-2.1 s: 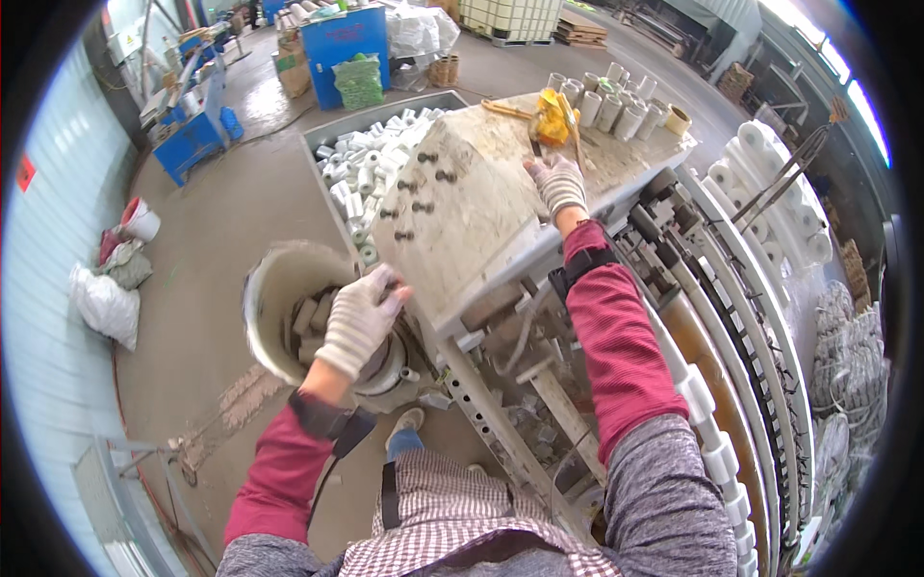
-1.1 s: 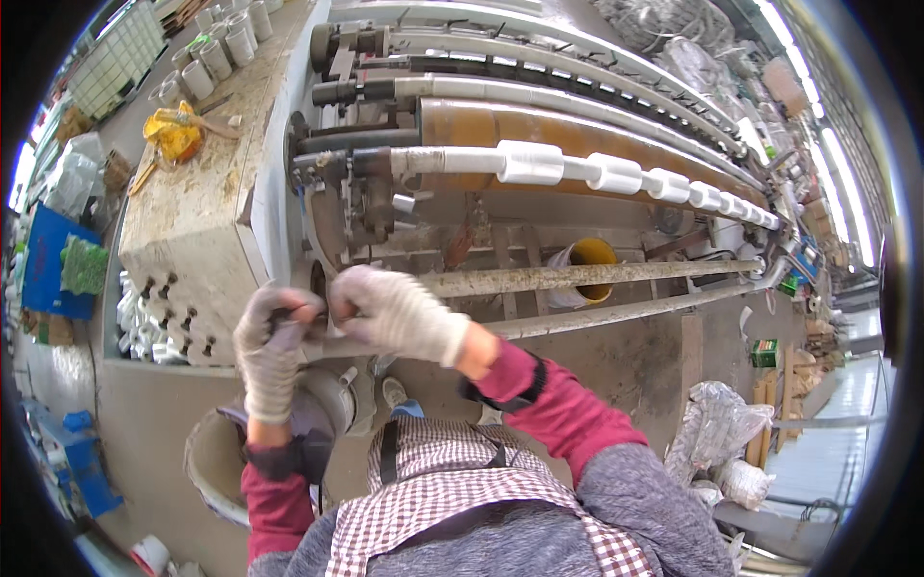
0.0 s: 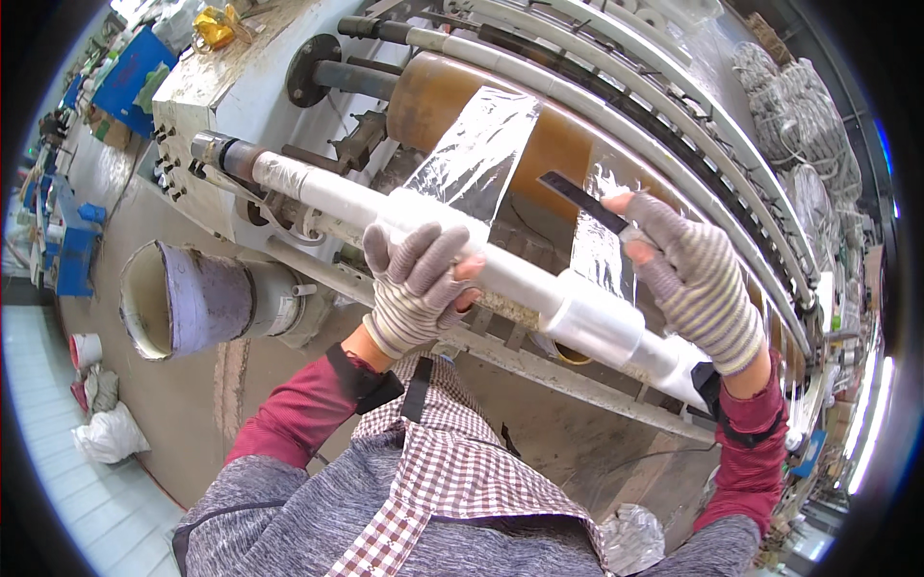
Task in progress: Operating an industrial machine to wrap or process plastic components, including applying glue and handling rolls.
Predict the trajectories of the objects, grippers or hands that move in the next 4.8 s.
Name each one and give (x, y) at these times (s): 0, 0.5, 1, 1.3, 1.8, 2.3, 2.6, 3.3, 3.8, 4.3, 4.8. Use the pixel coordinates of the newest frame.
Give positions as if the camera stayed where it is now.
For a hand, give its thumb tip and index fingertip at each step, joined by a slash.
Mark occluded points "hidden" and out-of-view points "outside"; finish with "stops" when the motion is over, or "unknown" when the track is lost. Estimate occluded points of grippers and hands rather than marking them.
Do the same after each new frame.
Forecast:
flat knife blade with taped handle: (585, 202) hidden hidden hidden hidden hidden hidden hidden (558, 445) (182, 201) (201, 75)
long metal winding shaft: (513, 277) (540, 271) (664, 381) (743, 409) (732, 406) (635, 392) (621, 387) (748, 435) (268, 449) stops
roll of clear film: (423, 228) (448, 232) (438, 229) stops
left hand: (477, 285)/(476, 254) (501, 228)/(496, 214) (400, 195)/(397, 189) (718, 393)/(727, 365) (732, 403)/(736, 386) (685, 380)/(683, 359) (684, 374)/(676, 354) (730, 408)/(738, 397) (495, 384)/(496, 368) (188, 267)/(186, 260) (189, 164)/(186, 168)
right hand: (630, 243)/(618, 204) (491, 210)/(478, 205) (711, 358)/(697, 356) (755, 355)/(746, 343) (759, 403)/(755, 396) (782, 428)/(779, 425) (789, 432)/(784, 431) (794, 454)/(796, 447) (582, 472)/(572, 459) (180, 229)/(182, 220) (171, 165)/(184, 157)

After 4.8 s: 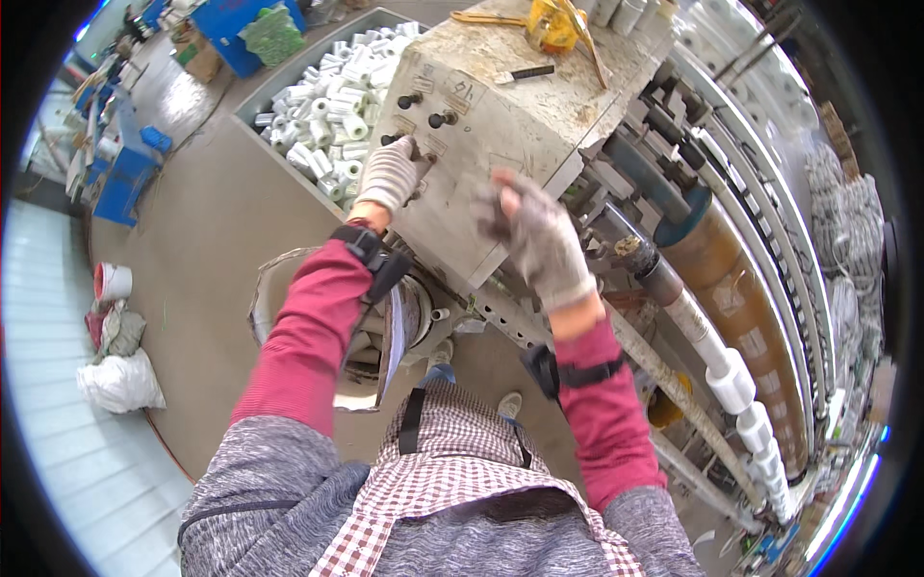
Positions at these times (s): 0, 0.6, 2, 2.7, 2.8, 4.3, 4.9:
roll of clear film: (731, 381) (731, 381) (315, 370) (312, 372) (314, 369) (332, 366) (281, 379)
short pale spacer tube: (699, 332) (699, 332) (290, 297) outside outside (528, 57) (528, 57)
short pale spacer tube: hidden hidden (374, 348) (373, 376) (376, 375) (398, 362) (349, 341)
left hand: (428, 163)/(412, 162) (389, 176)/(381, 173) (273, 320)/(279, 291) outside outside (287, 345)/(325, 319) (271, 383)/(306, 356)
right hand: (516, 199)/(502, 181) (647, 417)/(647, 400) (329, 348)/(350, 334) (340, 363)/(363, 363) (340, 362)/(363, 363) (363, 354)/(381, 351) (351, 332)/(345, 339)

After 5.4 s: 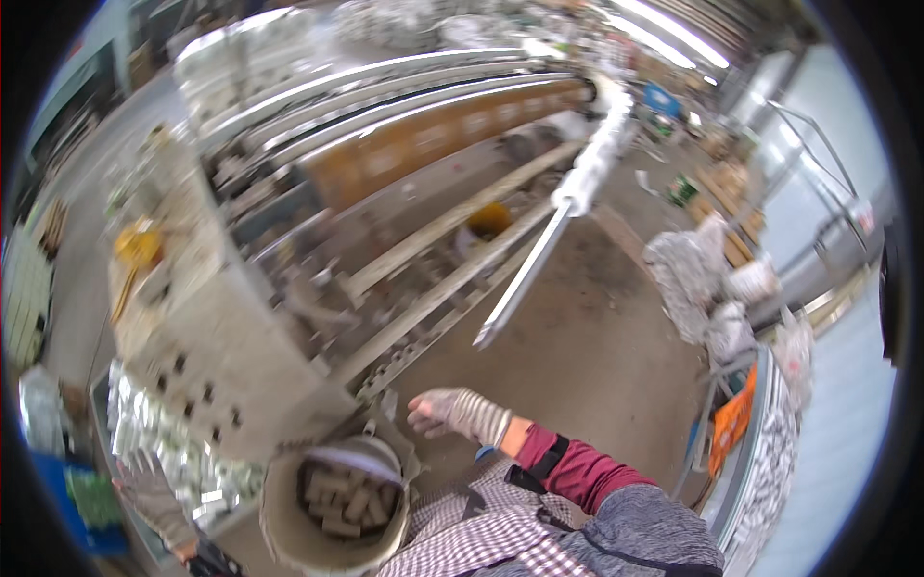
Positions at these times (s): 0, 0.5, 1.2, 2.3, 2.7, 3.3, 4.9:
long metal winding shaft: (546, 245) (587, 216) (600, 199) (600, 199) (600, 199) (615, 162) (603, 221)
roll of clear film: (575, 192) (575, 192) (422, 449) (158, 560) hidden hidden hidden
roll of clear film: (593, 159) (593, 159) (516, 322) (196, 533) hidden hidden hidden
roll of clear film: hidden (615, 152) (571, 241) (179, 438) hidden hidden hidden
roll of clear film: hidden (627, 132) (627, 132) (627, 132) (627, 132) (627, 132) (508, 276)
roll of clear film: hidden (632, 121) (632, 121) (632, 121) (632, 121) (632, 121) (564, 208)
roll of clear film: hidden (638, 113) (638, 113) (638, 113) (638, 113) (638, 113) (580, 172)
roll of clear film: hidden (642, 105) (642, 105) (642, 105) (642, 105) (642, 105) (620, 147)
left hand: (121, 474)/(130, 450) (492, 324)/(474, 322) (432, 449)/(379, 425) outside/(164, 549) (262, 416)/(224, 355) (543, 272)/(525, 258) (564, 263)/(528, 258)
right hand: (434, 403)/(423, 403) (655, 155)/(641, 168) (584, 215)/(563, 218) (177, 501)/(173, 464) (334, 503)/(332, 488) (618, 190)/(611, 189) (619, 139)/(599, 144)

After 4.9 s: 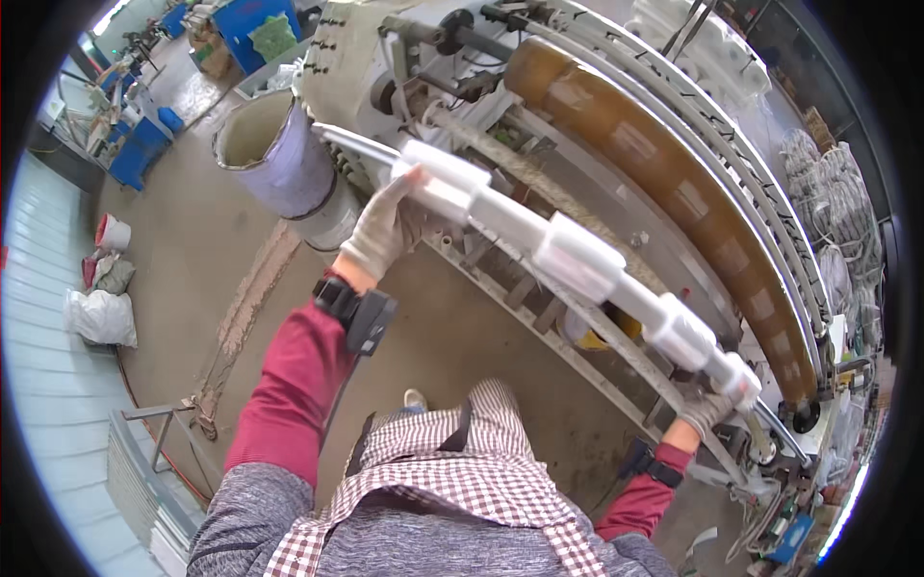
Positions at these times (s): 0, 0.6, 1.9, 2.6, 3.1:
roll of clear film: (440, 180) (285, 131) (240, 49) hidden hidden
roll of clear film: (579, 258) (344, 140) (233, 29) hidden hidden
roll of clear film: (680, 333) (481, 212) outside hidden hidden
roll of clear film: (736, 381) (647, 300) (647, 300) (647, 300) (554, 249)
left hand: (415, 169)/(443, 166) (258, 113)/(283, 114) (224, 47)/(246, 44) (271, 144)/(282, 154) (281, 148)/(287, 146)
right hand: (750, 384)/(735, 361) (582, 264)/(566, 234) (260, 30)/(268, 23) (402, 245)/(408, 241) (568, 244)/(586, 245)

